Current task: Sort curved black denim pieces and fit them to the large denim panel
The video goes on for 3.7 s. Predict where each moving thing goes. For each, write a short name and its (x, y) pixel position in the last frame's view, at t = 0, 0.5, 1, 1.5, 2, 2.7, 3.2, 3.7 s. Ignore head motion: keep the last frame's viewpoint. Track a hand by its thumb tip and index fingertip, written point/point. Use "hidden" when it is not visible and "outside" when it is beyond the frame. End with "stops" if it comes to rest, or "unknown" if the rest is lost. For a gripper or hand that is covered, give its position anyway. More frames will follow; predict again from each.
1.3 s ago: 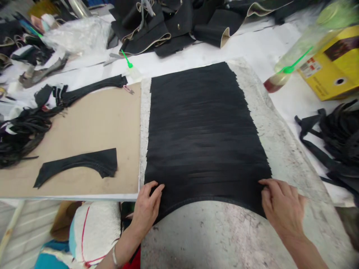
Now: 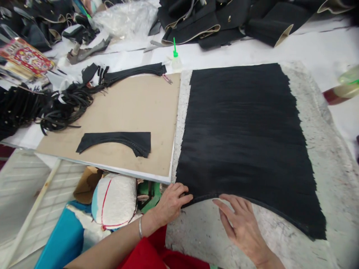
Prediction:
curved black denim piece: (241, 189) (231, 190) (231, 190) hidden hidden hidden hidden hidden
curved black denim piece: (115, 137) (115, 137) (115, 137) (114, 138) (114, 137) (112, 137) (46, 104) (101, 134)
left hand: (182, 200)/(194, 198) (145, 158)/(143, 149) (131, 149)/(136, 148) (128, 153)/(132, 145) (128, 150)/(133, 148) (124, 138)/(127, 140) outside (77, 153)/(73, 149)
right hand: (225, 210)/(215, 202) (202, 204)/(195, 197) (170, 182)/(169, 178) (140, 156)/(141, 154) (139, 160)/(134, 155) (142, 163)/(137, 156) (137, 161)/(135, 155) (126, 148)/(136, 146)

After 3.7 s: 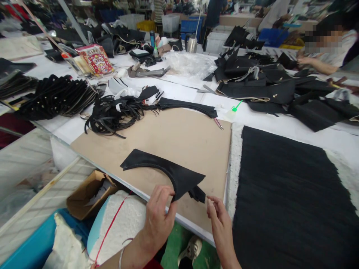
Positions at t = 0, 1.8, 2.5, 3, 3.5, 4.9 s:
curved black denim piece: (165, 166) (216, 236) outside outside outside outside
left hand: (172, 199)/(177, 198) (166, 199)/(161, 196) outside outside outside outside

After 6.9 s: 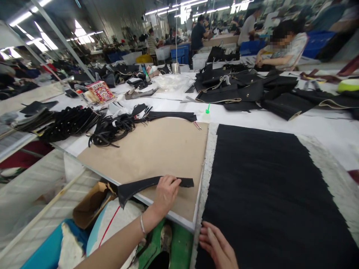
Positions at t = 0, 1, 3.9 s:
curved black denim piece: (151, 182) (160, 217) outside
curved black denim piece: (151, 182) (154, 217) outside
left hand: (177, 186)/(181, 182) (173, 232)/(177, 237) outside/(217, 268)
right hand: (210, 231)/(202, 226) (173, 216)/(176, 224) outside

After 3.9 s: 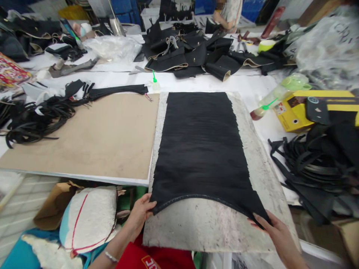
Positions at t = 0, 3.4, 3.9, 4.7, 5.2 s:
curved black denim piece: (205, 190) hidden (175, 169) (204, 191) (204, 189)
curved black denim piece: (205, 190) (333, 191) (332, 181) stops
right hand: (254, 215)/(254, 211) (352, 193)/outside (239, 230)/(220, 211) (246, 200)/(246, 201) (251, 199)/(253, 197)

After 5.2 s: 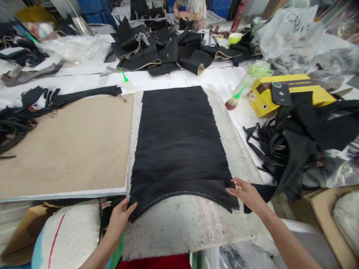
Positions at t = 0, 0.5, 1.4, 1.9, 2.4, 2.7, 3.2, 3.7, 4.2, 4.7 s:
curved black denim piece: (296, 159) (296, 159) (296, 159) (296, 159) (296, 159) (296, 159) (296, 159) (296, 159) (296, 159) (305, 158)
left hand: (138, 203)/(137, 201) (138, 202)/(138, 200) (139, 197)/(136, 201) (141, 201)/(136, 205) (145, 199)/(144, 189) (159, 201)/(166, 191) (162, 199)/(167, 190) (164, 198)/(169, 190) (160, 197)/(167, 190) (163, 197)/(165, 189)

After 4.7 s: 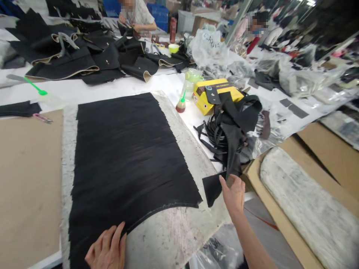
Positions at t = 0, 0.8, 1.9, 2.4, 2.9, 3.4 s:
curved black denim piece: (233, 146) (236, 166) outside outside outside (123, 261)
left hand: (120, 236)/(122, 223) (151, 247)/(156, 246) outside outside outside outside
right hand: (219, 177)/(227, 176) (219, 194)/(217, 189) outside unknown

